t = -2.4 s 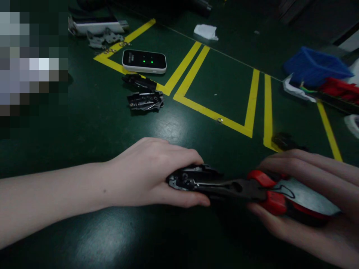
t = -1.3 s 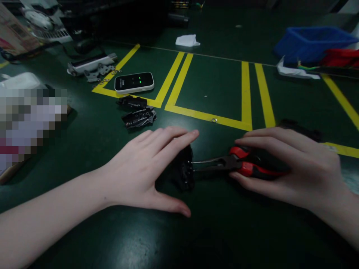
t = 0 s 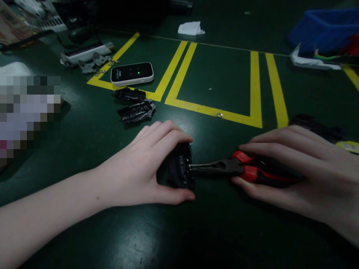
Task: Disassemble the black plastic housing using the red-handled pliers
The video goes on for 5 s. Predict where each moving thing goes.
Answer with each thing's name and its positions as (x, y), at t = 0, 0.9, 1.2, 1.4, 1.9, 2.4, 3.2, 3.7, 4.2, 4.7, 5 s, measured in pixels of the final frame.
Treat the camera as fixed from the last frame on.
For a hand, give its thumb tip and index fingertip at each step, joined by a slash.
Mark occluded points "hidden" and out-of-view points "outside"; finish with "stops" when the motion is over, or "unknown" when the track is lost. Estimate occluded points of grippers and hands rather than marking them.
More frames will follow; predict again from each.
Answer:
black plastic housing: (182, 167) (180, 166) (180, 166) (179, 166) (179, 166) (179, 165) (182, 162) (184, 157) (185, 162) (188, 164) (188, 166)
left hand: (194, 190)/(192, 144) (189, 189)/(193, 145) (188, 188)/(195, 146) (187, 189)/(195, 145) (186, 191)/(195, 144) (183, 191)/(196, 144) (174, 181)/(201, 132) (184, 172)/(199, 140) (185, 171)/(199, 150) (187, 170)/(196, 148) (186, 173)/(195, 152)
right hand: (237, 168)/(242, 150) (237, 169)/(241, 153) (241, 171)/(244, 155) (237, 172)/(242, 156) (237, 177)/(241, 155) (240, 175)/(243, 156) (241, 170)/(244, 151) (236, 171)/(243, 153) (237, 170)/(244, 154) (234, 173)/(241, 156) (232, 173)/(239, 155)

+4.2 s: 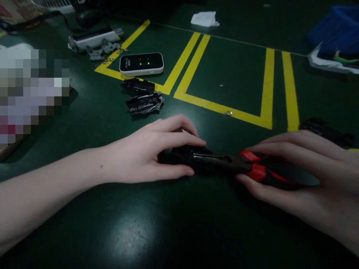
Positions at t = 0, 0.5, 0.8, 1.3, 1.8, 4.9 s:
black plastic housing: (192, 158) (195, 160) (195, 162) (196, 163) (193, 159) (207, 160)
left hand: (192, 167)/(207, 147) (194, 165)/(204, 144) (193, 168)/(203, 148) (194, 174)/(197, 150) (194, 182)/(191, 151) (200, 181)/(197, 148)
right hand: (244, 169)/(252, 154) (241, 172)/(249, 156) (239, 172)/(247, 155) (251, 185)/(256, 167) (241, 177)/(247, 157) unknown

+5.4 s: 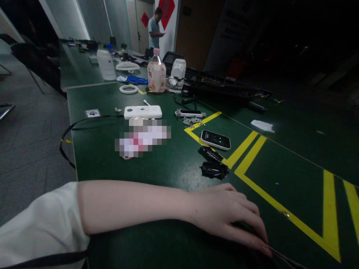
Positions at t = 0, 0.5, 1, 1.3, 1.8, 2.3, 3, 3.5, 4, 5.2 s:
red-handled needle-nose pliers: hidden outside outside outside (309, 268) stops
black plastic housing: (258, 258) (254, 261) (254, 261) (254, 261) (246, 250) (239, 246) (236, 244) (239, 247) stops
thin metal pin: hidden (263, 237) (264, 243) (274, 256) hidden hidden hidden (256, 263) (259, 263) (255, 264)
left hand: (270, 260)/(262, 242) (264, 234)/(256, 234) (259, 235)/(262, 238) (264, 249)/(267, 253) outside/(270, 247) outside/(256, 252) outside/(254, 252) outside/(253, 253) outside/(254, 253) outside/(253, 253)

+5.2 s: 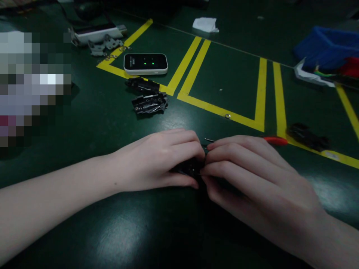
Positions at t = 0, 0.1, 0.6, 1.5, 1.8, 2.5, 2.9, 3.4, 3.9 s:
red-handled needle-nose pliers: (245, 146) (245, 146) (245, 146) (245, 146) (245, 146) (247, 149) (254, 155) (239, 166) (243, 164)
black plastic housing: (190, 166) (190, 166) (198, 171) (197, 176) (202, 162) (183, 131) (183, 141) (188, 146) (188, 147)
thin metal pin: (199, 174) (199, 175) (210, 181) hidden hidden hidden hidden hidden hidden
left hand: (201, 179)/(200, 164) (203, 181)/(200, 164) (211, 189)/(219, 165) (210, 192)/(217, 170) (211, 180)/(213, 153) (193, 141)/(182, 132) (192, 156)/(181, 143) (191, 158)/(184, 146) (202, 174)/(186, 147)
right hand: (207, 172)/(204, 175) (205, 172)/(203, 175) (225, 180)/(222, 186) (222, 184)/(215, 184) (231, 170)/(225, 155) (262, 158)/(277, 129) (267, 169)/(289, 136) (254, 180)/(268, 147) (255, 176)/(269, 145)

